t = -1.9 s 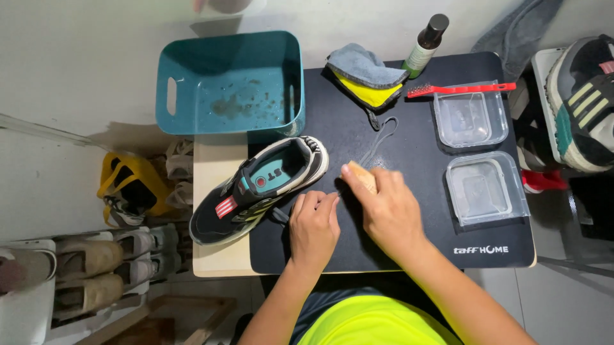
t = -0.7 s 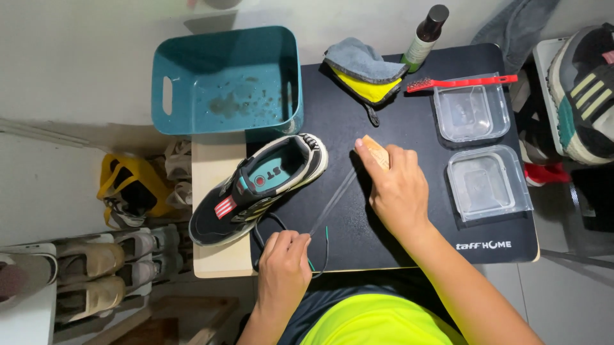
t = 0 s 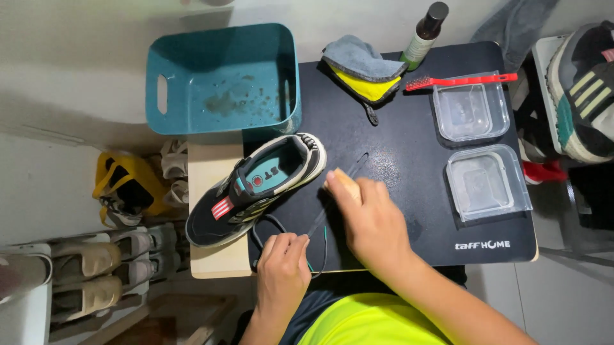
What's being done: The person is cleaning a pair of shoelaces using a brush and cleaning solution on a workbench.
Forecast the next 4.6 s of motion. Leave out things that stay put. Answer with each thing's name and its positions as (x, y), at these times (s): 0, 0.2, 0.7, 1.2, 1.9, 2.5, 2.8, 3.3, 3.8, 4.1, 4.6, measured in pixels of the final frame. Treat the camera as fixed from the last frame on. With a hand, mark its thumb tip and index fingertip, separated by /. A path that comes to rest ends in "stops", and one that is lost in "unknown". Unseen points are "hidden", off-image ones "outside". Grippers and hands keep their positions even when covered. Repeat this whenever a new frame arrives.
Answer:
wooden shoe brush with black bristles: (349, 188) (343, 200) (342, 197) (340, 199) (381, 150) (383, 153) (340, 213) (341, 244) (380, 155) (329, 221) (365, 166)
gray shoelace with green tips: (316, 224) (315, 221) (315, 223) (315, 224) (320, 219) (321, 220) (313, 230) (319, 221) (317, 222) (298, 237) (315, 221)
left hand: (304, 241)/(307, 237) (303, 240)/(306, 236) (303, 241)/(306, 237) (302, 241)/(307, 237) (304, 242)/(307, 237) (304, 241)/(307, 237) (304, 240)/(307, 236) (303, 240)/(306, 236) (302, 241)/(304, 237) (288, 245)/(298, 250) (299, 239)/(304, 235)
right hand: (350, 206)/(332, 177) (360, 218)/(325, 194) (356, 214)/(324, 194) (355, 218)/(323, 195) (385, 175)/(362, 144) (387, 172)/(365, 142) (345, 225)/(328, 203) (351, 262)/(343, 231) (381, 171)/(359, 145) (327, 231)/(311, 215) (334, 180)/(347, 177)

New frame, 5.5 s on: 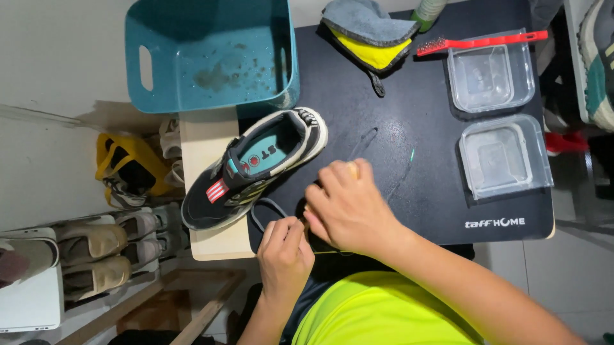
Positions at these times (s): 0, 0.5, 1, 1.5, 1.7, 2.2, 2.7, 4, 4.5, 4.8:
wooden shoe brush with black bristles: (336, 184) (379, 133) (394, 118) (369, 136) (381, 121) (394, 106) (373, 131) (391, 106) (372, 130) (345, 168)
gray shoelace with green tips: (302, 220) (317, 203) (316, 209) (314, 211) (314, 212) (314, 212) (312, 213) (313, 212) (312, 212) (305, 227)
left hand: (294, 224)/(301, 227) (302, 222)/(306, 220) (299, 233)/(303, 230) stops
right hand: (304, 211)/(323, 199) (339, 148)/(358, 147) (356, 134)/(374, 133) (332, 158)/(351, 153) (343, 133)/(362, 134) (359, 121)/(377, 119) (337, 150)/(356, 148) (352, 123)/(372, 122) (334, 152)/(352, 147) (308, 194)/(325, 182)

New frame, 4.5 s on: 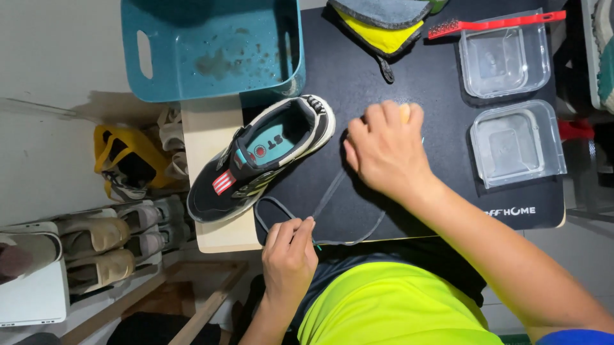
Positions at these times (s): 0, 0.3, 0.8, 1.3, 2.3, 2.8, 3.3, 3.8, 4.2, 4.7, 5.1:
wooden shoe brush with black bristles: (388, 119) (359, 157) (391, 112) (396, 98) (416, 86) stops
gray shoelace with green tips: (323, 202) (316, 218) (322, 203) (324, 204) (323, 203) (323, 203) (336, 205) (340, 217) (352, 220) (330, 205) (342, 191)
left hand: (308, 223)/(313, 220) (308, 226)/(313, 223) (309, 223)/(311, 221) (308, 224)/(312, 223) (308, 224)/(310, 223) (310, 227)/(310, 219) (311, 232)/(312, 230) (296, 243)/(292, 237) (264, 284)/(257, 282) (241, 271)/(257, 267) (275, 247)/(291, 239)
right hand: (346, 141)/(365, 136) (320, 184)/(337, 172) (347, 130)/(365, 123) (353, 116)/(373, 114) (369, 101)/(399, 82) (375, 136)/(384, 149) (405, 140)/(393, 142) (415, 157)/(403, 148) (504, 126)/(468, 129) (433, 126)/(413, 133) (441, 120)/(427, 126)

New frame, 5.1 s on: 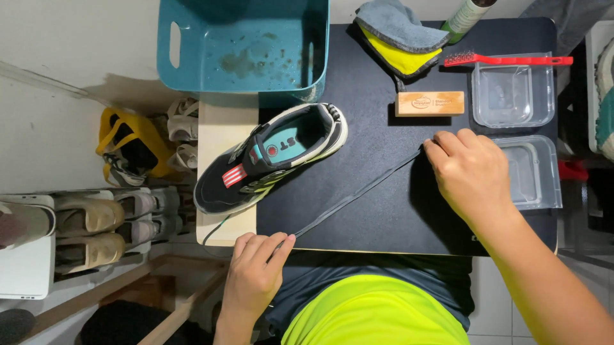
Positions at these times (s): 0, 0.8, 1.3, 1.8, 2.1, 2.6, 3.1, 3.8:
wooden shoe brush with black bristles: (430, 103) (430, 103) (411, 124) (404, 153) (377, 182) (404, 157) (419, 140) (524, 70)
gray shoelace with green tips: (347, 199) (346, 201) (348, 200) (349, 199) (343, 206) (349, 200) (351, 198) (370, 189)
left hand: (275, 246)/(292, 240) (328, 229)/(326, 218) (334, 214)/(336, 215) (336, 222)/(338, 211) stops
right hand: (448, 144)/(435, 148) (409, 131)/(438, 91) (380, 133)/(403, 121) (377, 166)/(393, 147) (352, 200)/(364, 175) (378, 166)/(392, 154) (389, 150)/(408, 134) (519, 82)/(533, 66)

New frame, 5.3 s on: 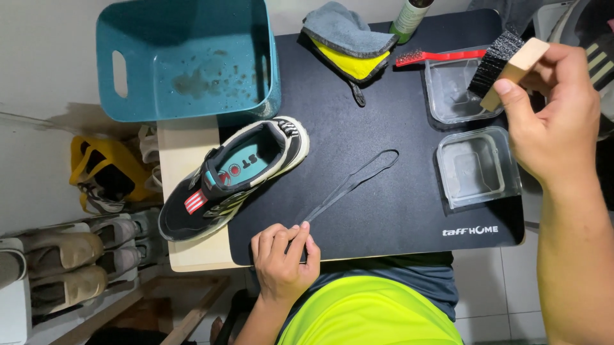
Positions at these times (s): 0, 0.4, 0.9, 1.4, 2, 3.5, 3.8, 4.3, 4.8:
wooden shoe brush with black bristles: (508, 70) (504, 79) (508, 81) (510, 84) (559, 88) (495, 162) (529, 176) (520, 184) (516, 187)
left hand: (306, 235)/(307, 225) (306, 235)/(307, 225) (306, 234)/(307, 225) (307, 235)/(308, 225) (306, 234)/(309, 224) (307, 234)/(310, 225) (307, 236)/(310, 227) (307, 241)/(311, 234) (307, 246)/(309, 239)
right hand: (503, 82)/(531, 59) (502, 99)/(519, 65) (500, 94)/(529, 70) (511, 90)/(529, 73) (556, 105)/outside (499, 180)/(513, 155) (525, 194)/(566, 171) (516, 197)/(553, 183) (511, 199)/(545, 188)

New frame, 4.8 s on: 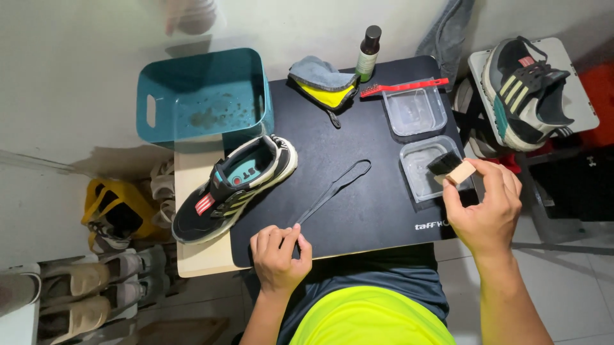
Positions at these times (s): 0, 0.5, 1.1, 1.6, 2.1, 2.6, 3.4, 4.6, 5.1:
wooden shoe brush with black bristles: (452, 169) (456, 170) (449, 177) (460, 176) (463, 170) (467, 164) (316, 202) (314, 194) (332, 182)
gray shoelace with green tips: (319, 202) (320, 203) (319, 203) (319, 202) (321, 201) (321, 199) (347, 170) (340, 167) (299, 210)
left hand: (297, 235)/(298, 228) (297, 235)/(299, 228) (296, 236)/(297, 228) (296, 237)/(297, 229) (297, 235)/(299, 226) (298, 230)/(301, 223) (295, 229)/(295, 233) (290, 231)/(292, 226) (293, 221)/(291, 218)
right hand: (452, 180)/(470, 165) (465, 187)/(467, 167) (451, 187)/(461, 171) (464, 185)/(472, 166) (464, 181)/(475, 156) (502, 167)/(479, 141) (298, 221)/(300, 202) (294, 214)/(298, 199) (311, 196)/(317, 179)

